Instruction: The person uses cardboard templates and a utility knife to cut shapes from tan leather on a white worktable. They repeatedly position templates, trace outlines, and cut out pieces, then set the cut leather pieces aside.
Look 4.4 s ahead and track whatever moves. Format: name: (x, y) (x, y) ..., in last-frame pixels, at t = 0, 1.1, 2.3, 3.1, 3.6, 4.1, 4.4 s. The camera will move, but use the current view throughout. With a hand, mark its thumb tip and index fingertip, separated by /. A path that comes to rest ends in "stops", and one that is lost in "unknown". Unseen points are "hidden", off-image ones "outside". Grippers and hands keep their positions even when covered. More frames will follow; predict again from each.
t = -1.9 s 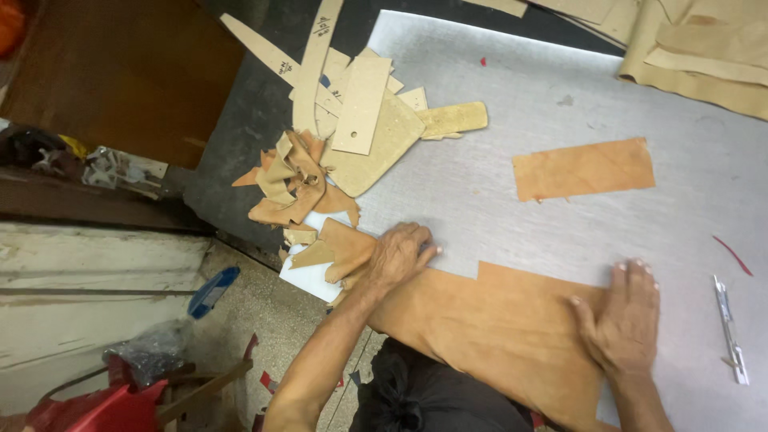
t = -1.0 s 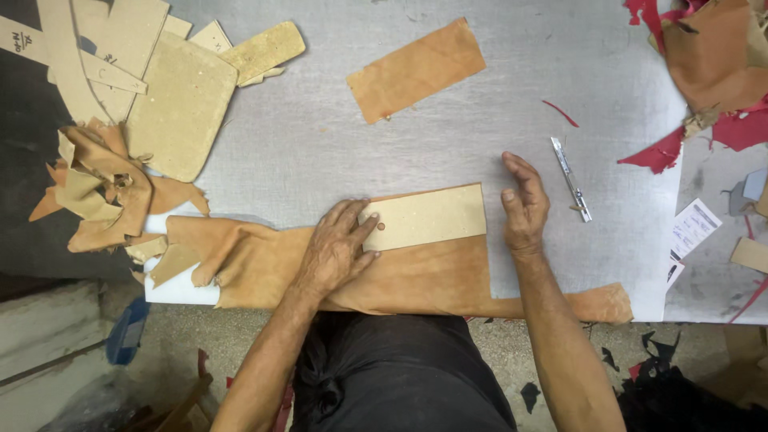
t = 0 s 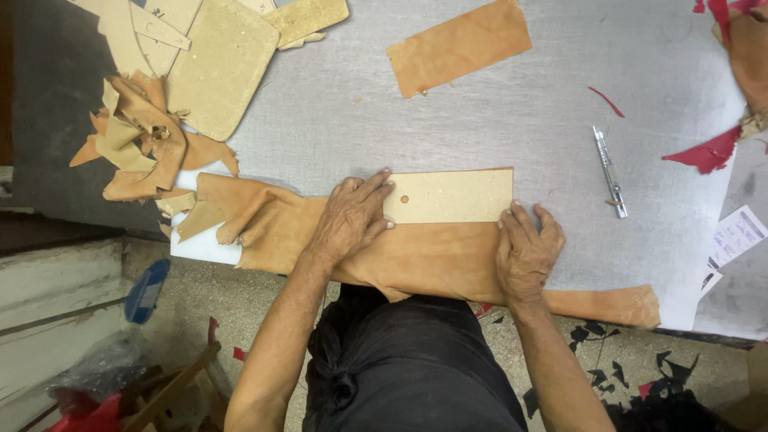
rectangular cardboard template with hole: (449, 197) (445, 195) (448, 199) (469, 204) (468, 205) (460, 202) (461, 193)
silver utility knife: (610, 172) (426, 173) (521, 256) (449, 254) (405, 253) (510, 234) (535, 230)
left hand: (391, 228)/(391, 186) (469, 267)/(455, 219) (458, 225)/(495, 196) (462, 193)/(471, 195) (433, 204)/(482, 195) (420, 196)/(468, 191) (427, 194)/(468, 172)
right hand: (502, 224)/(506, 213) (453, 193)/(436, 168) (520, 275)/(526, 255) (396, 225)/(399, 211) (414, 266)/(410, 246) (515, 244)/(492, 224) (548, 242)/(551, 226)

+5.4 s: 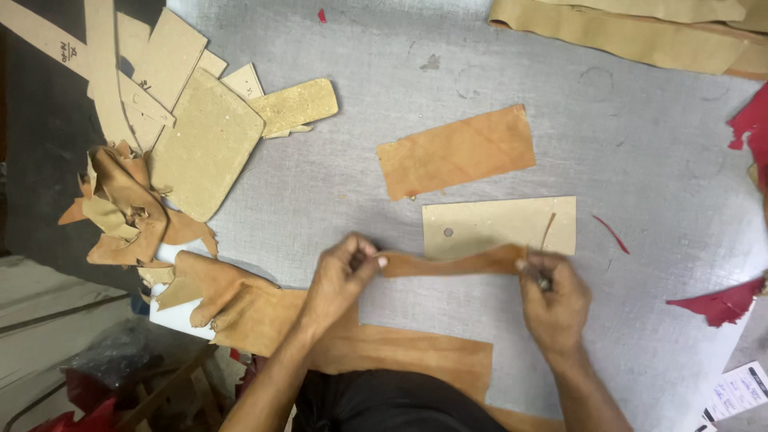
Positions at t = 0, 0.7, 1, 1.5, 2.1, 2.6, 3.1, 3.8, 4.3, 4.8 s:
large tan leather hide: (372, 350) (372, 350) (372, 350) (372, 350) (372, 350) (358, 348) (364, 326) (387, 315) (418, 320) (417, 323)
silver utility knife: (540, 278) (512, 131) (484, 159) outside (589, 366) (512, 354) (541, 303) (639, 404) hidden hidden
tan leather rectangle: (454, 262) (448, 160) (439, 171) outside stops
left hand: (386, 259)/(380, 256) (385, 158)/(379, 151) (412, 154)/(415, 115) outside (248, 256)/(237, 232) (270, 271)/(248, 269) (287, 209)/(279, 191) (257, 259)/(242, 264) (257, 276)/(248, 268) (357, 297)/(346, 259)
right hand: (521, 260)/(530, 254) (503, 146)/(527, 136) (508, 170)/(510, 161) (751, 17)/outside (575, 369)/(585, 358) (498, 356)/(508, 369) (535, 316)/(544, 313) (625, 402)/(632, 410) unknown

